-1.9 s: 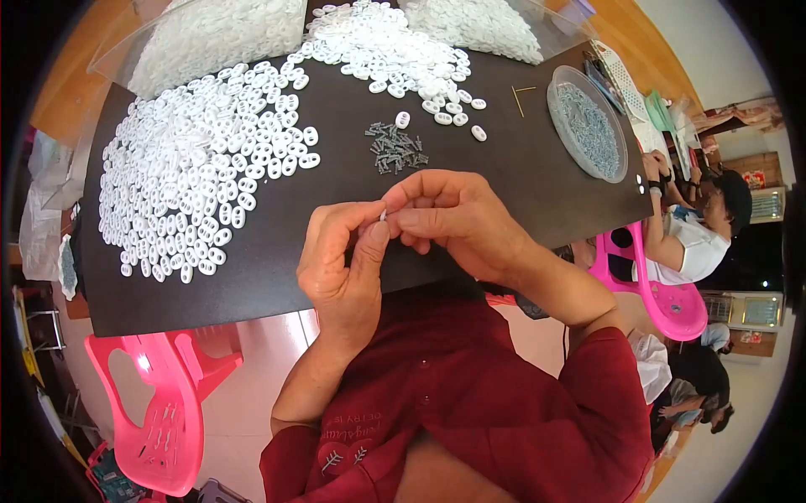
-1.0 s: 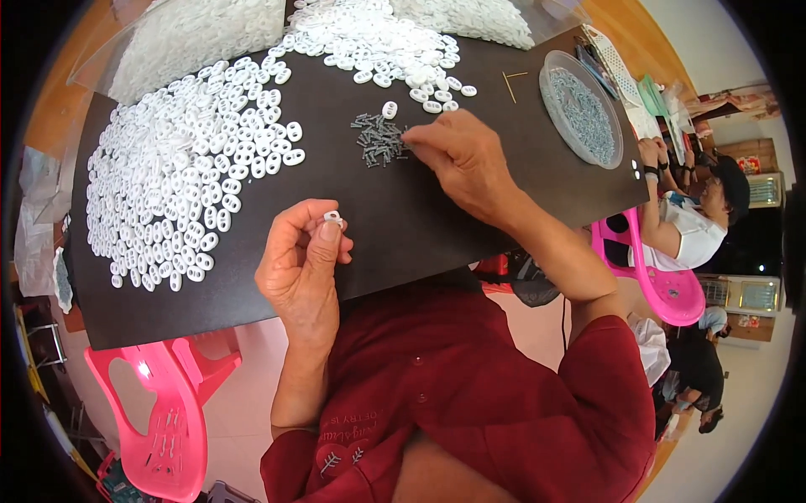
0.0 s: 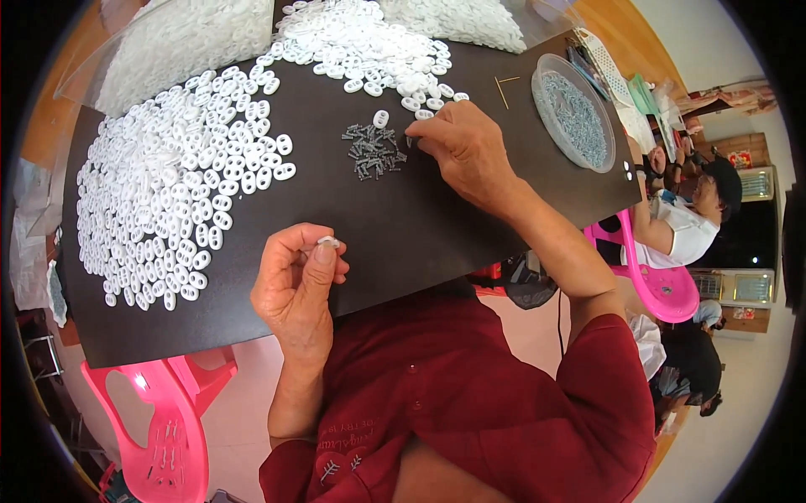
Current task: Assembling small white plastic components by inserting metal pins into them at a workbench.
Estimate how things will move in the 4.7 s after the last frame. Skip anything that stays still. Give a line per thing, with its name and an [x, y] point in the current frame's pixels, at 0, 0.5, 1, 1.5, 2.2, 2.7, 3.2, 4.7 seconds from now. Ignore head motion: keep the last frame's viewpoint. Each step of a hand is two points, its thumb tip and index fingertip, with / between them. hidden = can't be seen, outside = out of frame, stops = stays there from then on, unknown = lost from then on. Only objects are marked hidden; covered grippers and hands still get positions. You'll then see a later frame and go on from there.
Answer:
white oval plastic base: [329, 241] [328, 244] [320, 227] [324, 230] [330, 234] [322, 231] [319, 233] [309, 230]
small gray pin: [409, 141] [410, 142] [355, 212] [337, 229] [334, 230] [332, 224] hidden [318, 222]
white oval plastic cap: [380, 118] [380, 118] [380, 118] [380, 118] [380, 118] [380, 118] [380, 118] [341, 174]
left hand: [326, 242]/[323, 232] [327, 245]/[324, 234] [318, 228]/[319, 211] [328, 231]/[329, 223] [334, 238]/[333, 227] [321, 236]/[321, 219] [324, 236]/[325, 222] [310, 235]/[303, 210]
right hand: [427, 141]/[419, 133] [423, 135]/[424, 134] [370, 211]/[360, 190] [348, 221]/[338, 198] [342, 229]/[337, 211] [339, 220]/[334, 203] [338, 221]/[334, 206] [350, 182]/[331, 162]

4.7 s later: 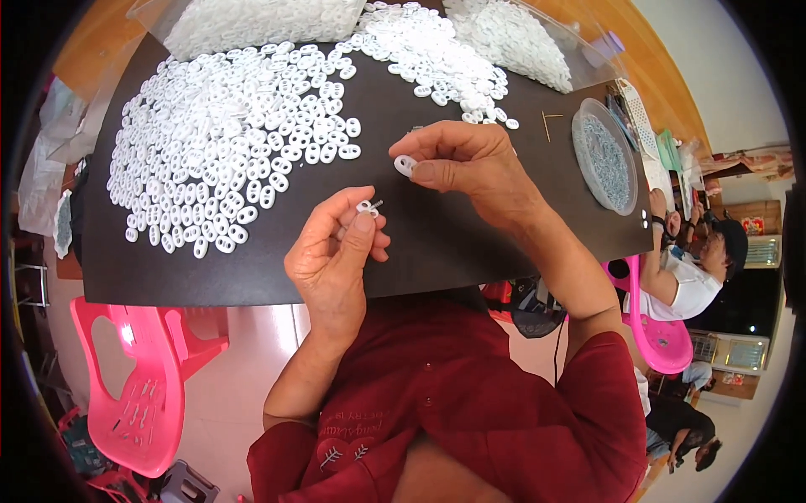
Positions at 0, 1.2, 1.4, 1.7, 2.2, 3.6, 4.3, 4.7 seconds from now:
white oval plastic base: [366, 209] [353, 211] [353, 212] [354, 211] [349, 209] [349, 222] [344, 231] [344, 237]
white oval plastic cap: [405, 165] [366, 189] [366, 191] [361, 199] [353, 198] [344, 211] [340, 223] [340, 230]
left hand: [368, 214]/[364, 190] [361, 211]/[355, 198] [363, 213]/[356, 198] [362, 213]/[350, 187] [352, 211]/[340, 175] [331, 222]/[329, 193] [319, 235]/[324, 209] [314, 241]/[323, 217]
right hand: [415, 173]/[400, 152] [377, 197]/[363, 178] [378, 198]/[364, 179] [373, 205]/[363, 189] [374, 212]/[357, 185] [353, 228]/[350, 195] [343, 240]/[348, 204] [341, 243]/[347, 209]

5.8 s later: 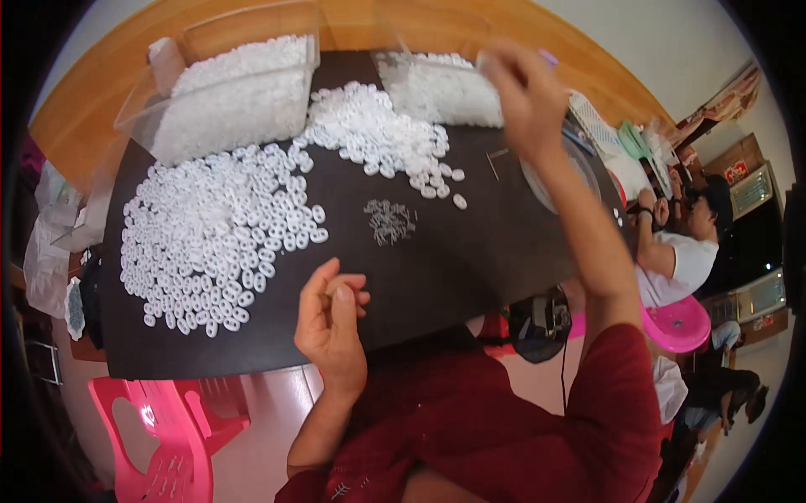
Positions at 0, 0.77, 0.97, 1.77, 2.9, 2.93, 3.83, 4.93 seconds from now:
white oval plastic base: hidden hidden hidden [405, 169] [357, 258] [356, 260] [360, 271] [364, 286]
left hand: [343, 286]/[335, 262] [349, 283]/[346, 266] [350, 283]/[347, 266] [348, 287]/[347, 269] [359, 270]/[348, 250] [359, 271]/[349, 252] [362, 278]/[357, 265] [370, 287]/[363, 282]
right hand: [492, 66]/[493, 52] [437, 189]/[435, 184] [436, 167]/[429, 161] [412, 165]/[405, 161] [367, 258]/[365, 257] [367, 261]/[365, 259] [374, 268]/[370, 267] [434, 212]/[434, 206]

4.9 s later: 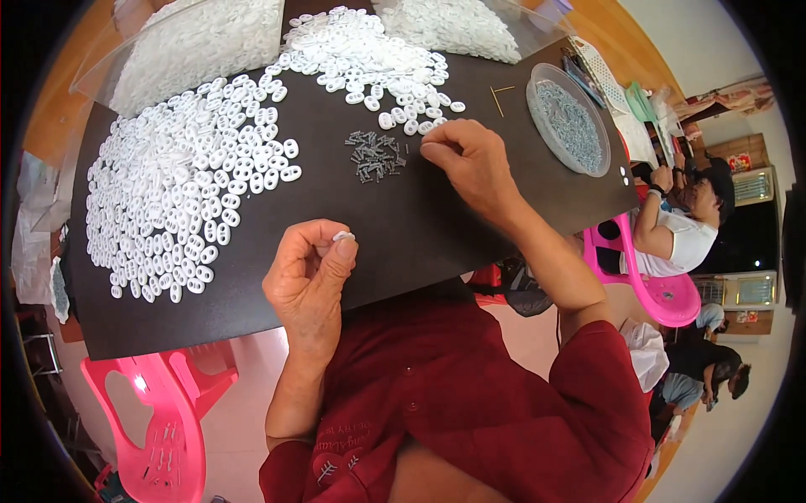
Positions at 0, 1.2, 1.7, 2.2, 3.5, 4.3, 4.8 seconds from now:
white oval plastic base: [343, 236] [342, 229] [342, 229] [329, 228] [327, 229] [326, 230] [318, 225]
small gray pin: hidden [352, 227] [351, 228] [340, 224] [337, 222] [336, 224] [327, 217]
white oval plastic cap: [411, 127] [411, 127] [411, 127] [411, 127] [410, 125] [413, 128] [350, 176]
left hand: [349, 238]/[341, 231] [344, 233]/[343, 222] [347, 233]/[346, 224] [332, 230]/[335, 222] [325, 229]/[326, 222] [325, 232]/[325, 222] [312, 227]/[315, 217]
right hand: [429, 148]/[430, 142] [363, 230]/[359, 215] [361, 228]/[359, 212] [349, 223]/[348, 210] [424, 129]/[415, 121] [419, 125]/[413, 119] [362, 176]/[345, 161]

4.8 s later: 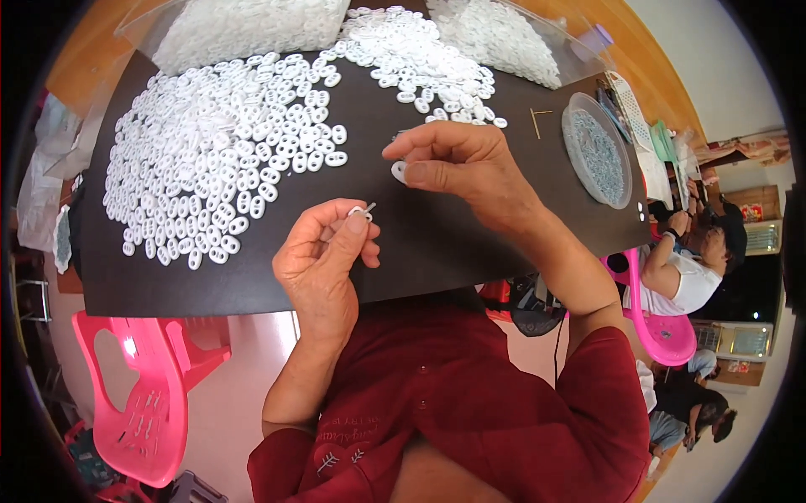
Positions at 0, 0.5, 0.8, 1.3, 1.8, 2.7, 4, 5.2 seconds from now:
white oval plastic base: [360, 214] [322, 203] [323, 206] [329, 207] [334, 212] [335, 213] [346, 214] [342, 230]
small gray pin: [370, 207] [332, 193] [333, 196] [338, 197] [343, 202] hidden hidden hidden
white oval plastic cap: [401, 171] [348, 206] [352, 207] [351, 190] [344, 190] [332, 205] [338, 205] [333, 225]
left hand: [355, 215]/[357, 205] [317, 206]/[320, 196] [314, 207]/[320, 197] [325, 209]/[324, 192] [336, 217]/[332, 198] [338, 215]/[325, 186] [328, 211]/[334, 187] [322, 233]/[326, 207]
right hand: [412, 173]/[396, 155] [363, 202]/[352, 202] [361, 207]/[349, 198] [365, 184]/[353, 171] [362, 184]/[353, 174] [357, 202]/[344, 191] [353, 221]/[347, 186] [347, 235]/[346, 203]

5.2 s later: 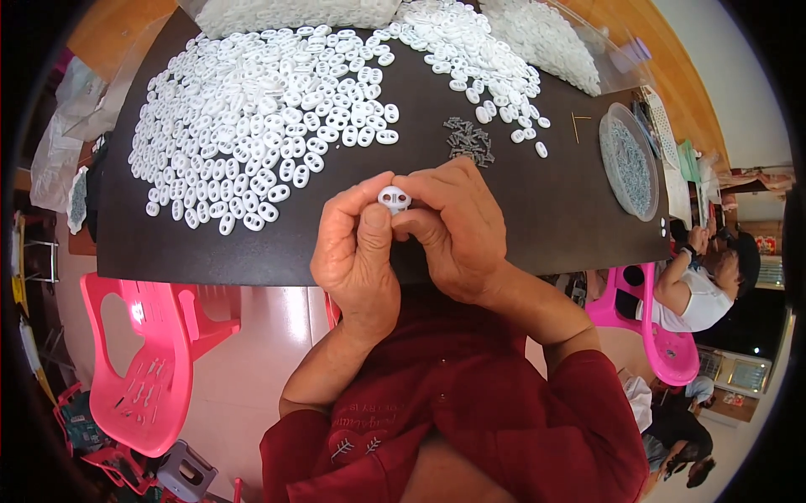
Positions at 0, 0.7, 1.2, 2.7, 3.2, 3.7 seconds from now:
left hand: [375, 207]/[378, 182] [375, 211]/[386, 193] [404, 197]/[389, 160] [424, 187]/[422, 164] [452, 163]/[449, 144] [433, 178]/[431, 159]
right hand: [398, 212]/[405, 179] [399, 209]/[406, 187] [578, 87]/[582, 75] [485, 119]/[492, 108] [502, 104]/[503, 103] [496, 123]/[496, 115]

